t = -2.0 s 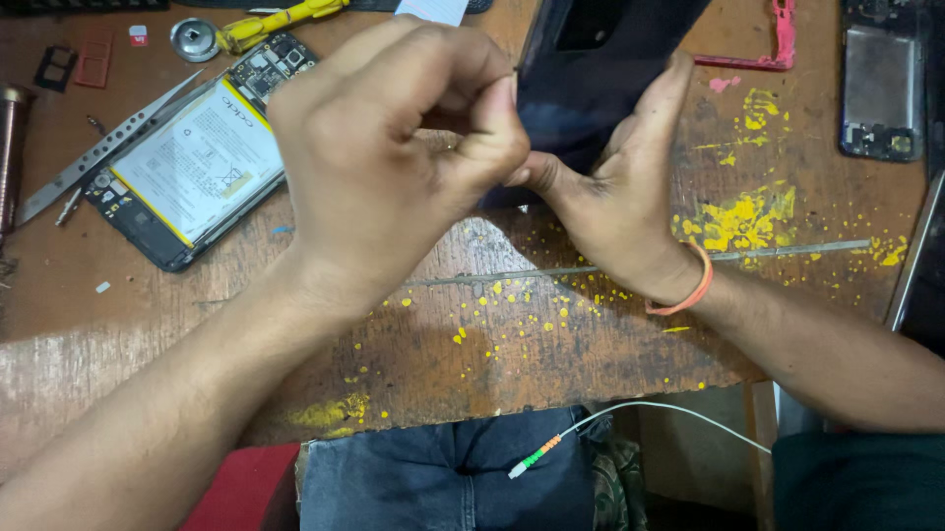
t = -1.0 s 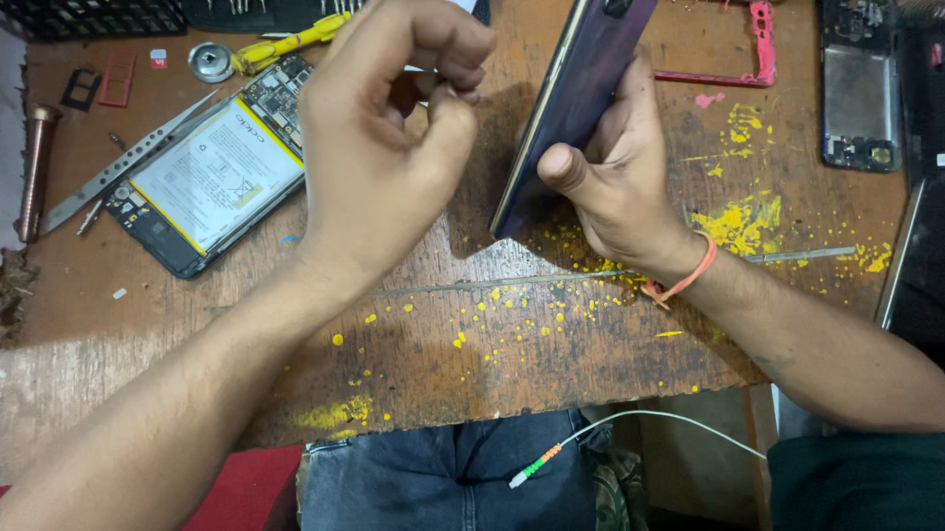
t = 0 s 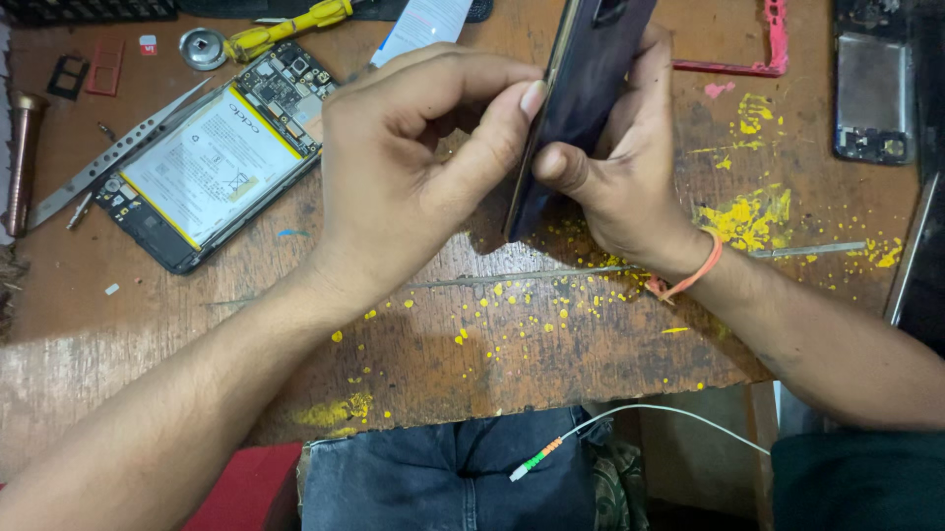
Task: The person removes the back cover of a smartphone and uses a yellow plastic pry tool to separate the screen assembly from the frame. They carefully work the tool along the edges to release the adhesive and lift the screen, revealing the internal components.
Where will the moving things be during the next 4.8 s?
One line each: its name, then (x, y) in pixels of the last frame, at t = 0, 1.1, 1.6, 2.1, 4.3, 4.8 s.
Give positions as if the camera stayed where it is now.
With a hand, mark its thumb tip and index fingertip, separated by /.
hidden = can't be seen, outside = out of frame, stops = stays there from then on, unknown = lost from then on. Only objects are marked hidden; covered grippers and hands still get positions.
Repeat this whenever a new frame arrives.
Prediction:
smartphone body: (573, 103) (570, 103) (569, 102) (568, 101) (572, 133) (626, 63)
left hand: (524, 104)/(525, 84) (496, 89)/(490, 84) (495, 89)/(495, 93) (492, 104)/(489, 111) (494, 165)/(490, 151) (498, 184)/(498, 152)
right hand: (554, 171)/(604, 35) (514, 166)/(603, 45) (505, 172)/(607, 48) (499, 166)/(611, 45) (608, 96)/(583, 104) (661, 88)/(599, 44)

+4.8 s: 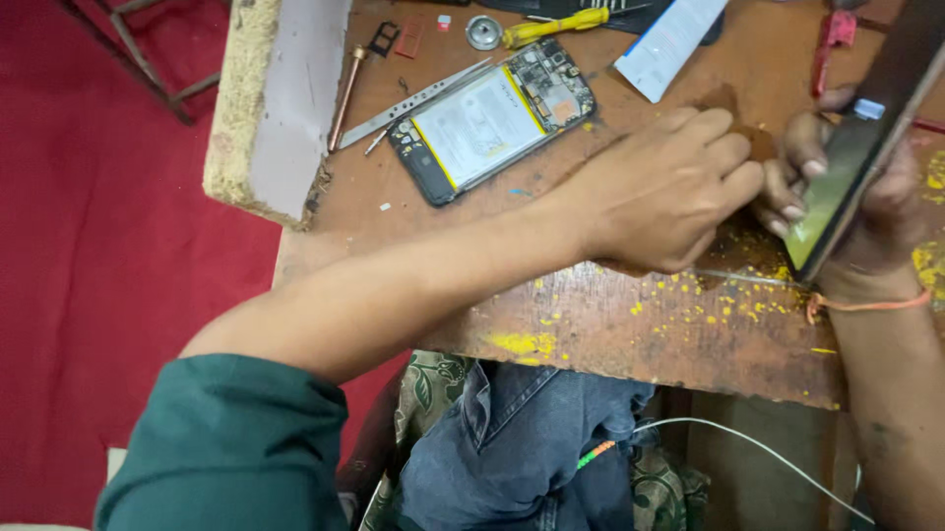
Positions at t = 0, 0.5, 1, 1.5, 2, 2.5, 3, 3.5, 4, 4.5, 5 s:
smartphone body: (864, 140) (868, 115) (883, 138) (789, 152) (780, 158) (782, 160) (777, 162) (774, 167) (777, 162) stops
blue phone back cover: hidden hidden hidden (795, 152) (785, 159) stops
left hand: (716, 213)/(732, 186) (717, 182)/(731, 139) (756, 167)/(744, 139) (749, 188)/(748, 178) (744, 183)/(743, 176) (734, 167)/(730, 166) (726, 154)/(715, 144) (728, 154)/(724, 148) (727, 168)/(729, 145) (716, 166)/(707, 160) (716, 161)/(715, 159)
right hand: (899, 165)/(836, 122) (888, 175)/(829, 115) (924, 210)/(830, 112) (775, 228)/(795, 115) (749, 228)/(802, 131) (717, 227)/(806, 146) (719, 216)/(797, 151) (732, 212)/(790, 143) (741, 205)/(794, 140) (724, 205)/(803, 158) (724, 201)/(807, 155)

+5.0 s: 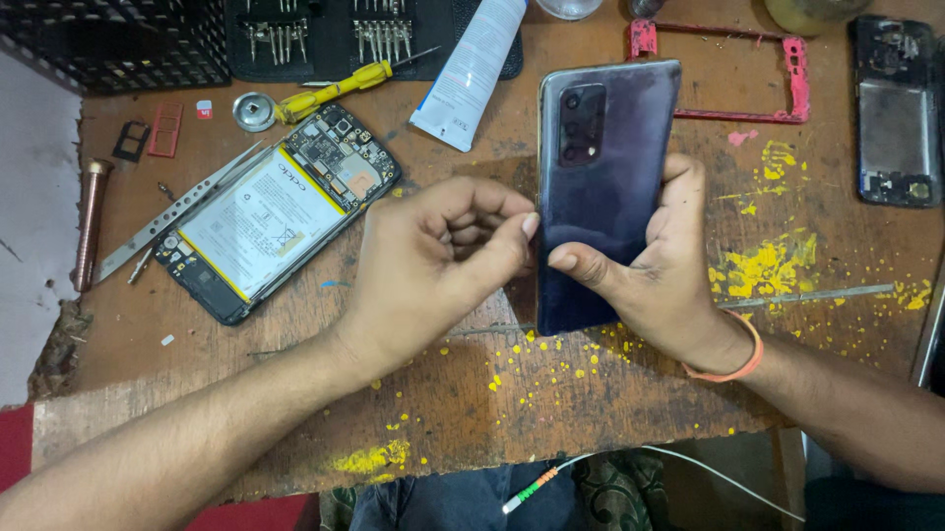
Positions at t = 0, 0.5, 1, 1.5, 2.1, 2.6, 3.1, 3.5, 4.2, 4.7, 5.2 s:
smartphone body: (602, 195) (598, 195) (589, 199) (589, 196) (572, 260) (572, 260) (572, 260) (572, 260) (565, 244) (585, 245) (582, 267)
blue phone back cover: (602, 195) (598, 195) (589, 199) (590, 196) (572, 260) (572, 260) (572, 260) (572, 260) (565, 244) (588, 242) (582, 264)
small thin pry blade: hidden hidden hidden hidden (567, 239) (563, 260) (629, 215) hidden hidden hidden hidden
left hand: (523, 231)/(528, 219) (513, 221)/(504, 213) (509, 210)/(520, 199) (504, 209)/(515, 207) (546, 248)/(562, 238) (555, 261)/(549, 238) (505, 198)/(519, 175) (485, 163)/(485, 145) (520, 210)/(506, 161) (522, 255)/(549, 161) (502, 262)/(540, 222)
right hand: (558, 253)/(629, 178) (548, 268)/(626, 189) (548, 265)/(618, 184) (567, 247)/(609, 163) (569, 254)/(596, 186) (583, 273)/(586, 248) (665, 165)/(660, 173) (629, 147)/(652, 117) (558, 299)/(565, 200) (592, 276)/(580, 218) (608, 292)/(592, 254)

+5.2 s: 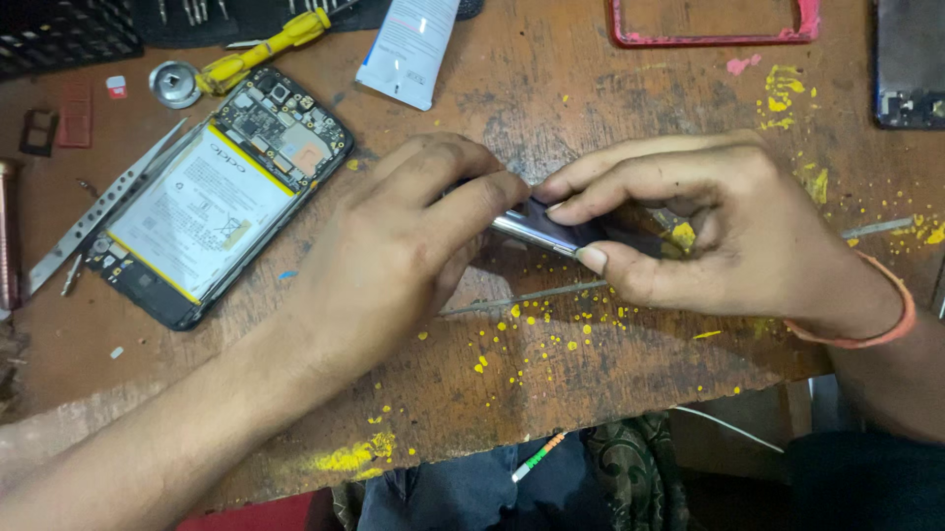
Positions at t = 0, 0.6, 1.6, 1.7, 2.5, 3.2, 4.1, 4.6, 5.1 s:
smartphone body: (569, 229) (591, 255) (595, 255) (596, 254) (575, 254) (574, 260) (606, 278) (525, 215) (543, 187)
blue phone back cover: (569, 226) (591, 249) (595, 252) (596, 252) (571, 246) (574, 253) (606, 271) (525, 215) (545, 187)
left hand: (474, 233)/(513, 185) (485, 255)/(537, 199) (515, 256)/(547, 201) (516, 256)/(548, 201) (519, 282)/(537, 217) (503, 289)/(522, 231) (499, 287)/(520, 236) (431, 148)/(431, 32) (408, 154)/(461, 100)
right hand: (597, 261)/(578, 217) (616, 273)/(588, 245) (616, 305)/(587, 246) (618, 303)/(586, 244) (612, 316)/(593, 257) (618, 303)/(613, 262) (623, 258)/(636, 218) (576, 255)/(518, 189) (582, 212)/(521, 135)

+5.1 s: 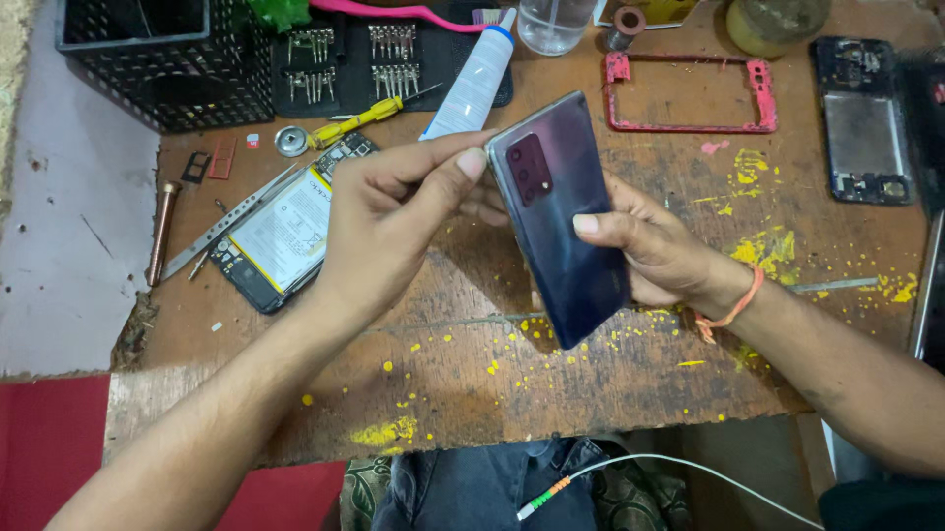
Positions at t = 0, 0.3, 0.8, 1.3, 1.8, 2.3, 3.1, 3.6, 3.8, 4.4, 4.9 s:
smartphone body: (558, 218) (563, 220) (560, 222) (567, 223) (561, 224) (567, 228) (572, 196) (609, 170) (612, 184) (609, 186) (606, 178)
blue phone back cover: (560, 218) (564, 220) (561, 222) (569, 223) (562, 224) (570, 227) (572, 196) (609, 170) (612, 184) (607, 185) (604, 178)
left hand: (471, 159)/(504, 136) (476, 161)/(505, 139) (481, 173)/(502, 154) (472, 162)/(504, 151) (473, 175)/(498, 162) (472, 174)/(504, 160) (499, 165)/(487, 107) (578, 306)/(580, 261) (570, 310)/(575, 264) (564, 311)/(570, 272) (552, 317)/(575, 266)
right hand: (583, 224)/(543, 179) (587, 226)/(548, 176) (577, 230)/(548, 183) (583, 226)/(545, 183) (577, 234)/(545, 185) (585, 233)/(546, 183) (650, 147)/(510, 168) (674, 187)/(563, 147) (684, 185)/(577, 139) (676, 184)/(572, 135) (668, 177)/(568, 149)

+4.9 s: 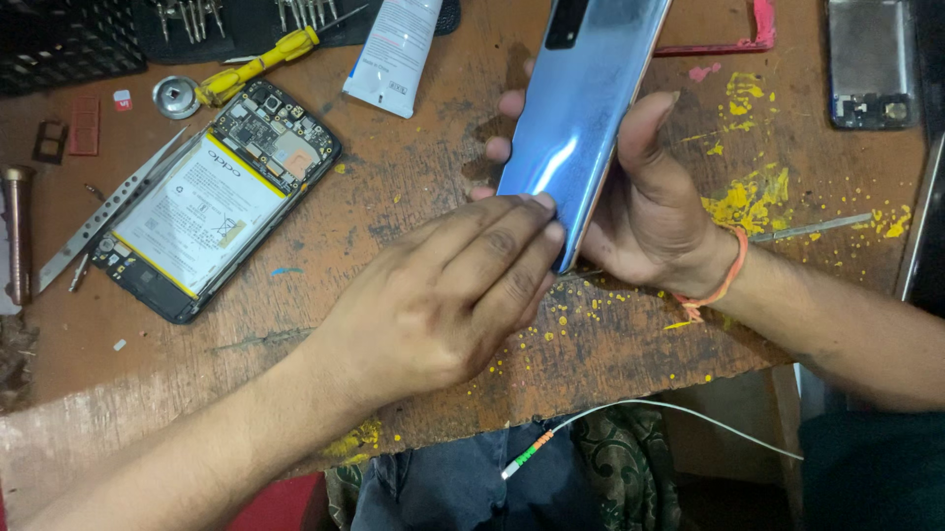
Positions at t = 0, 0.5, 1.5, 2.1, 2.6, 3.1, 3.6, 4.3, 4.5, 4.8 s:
smartphone body: (580, 118) (603, 103) (611, 113) (593, 168) (555, 197) (496, 208) (499, 201) (496, 204) (476, 239) (464, 242)
blue phone back cover: (579, 118) (600, 100) (607, 108) (591, 147) (446, 96) (263, 33) (311, 17) outside (476, 18) (582, 55)
left hand: (523, 296)/(547, 235) (515, 270)/(523, 196) (497, 255)/(520, 200) (510, 273)/(537, 213) (293, 123)/(294, 71) outside outside (270, 23)/outside (359, 73)/outside (483, 82)/(487, 16)
right hand: (660, 112)/(530, 79) (647, 124)/(562, 67) (698, 118)/(566, 55) (652, 224)/(526, 64) (560, 296)/(480, 143) (542, 290)/(487, 154) (540, 280)/(490, 148) (536, 291)/(491, 138) (536, 319)/(470, 181) (532, 322)/(461, 196)

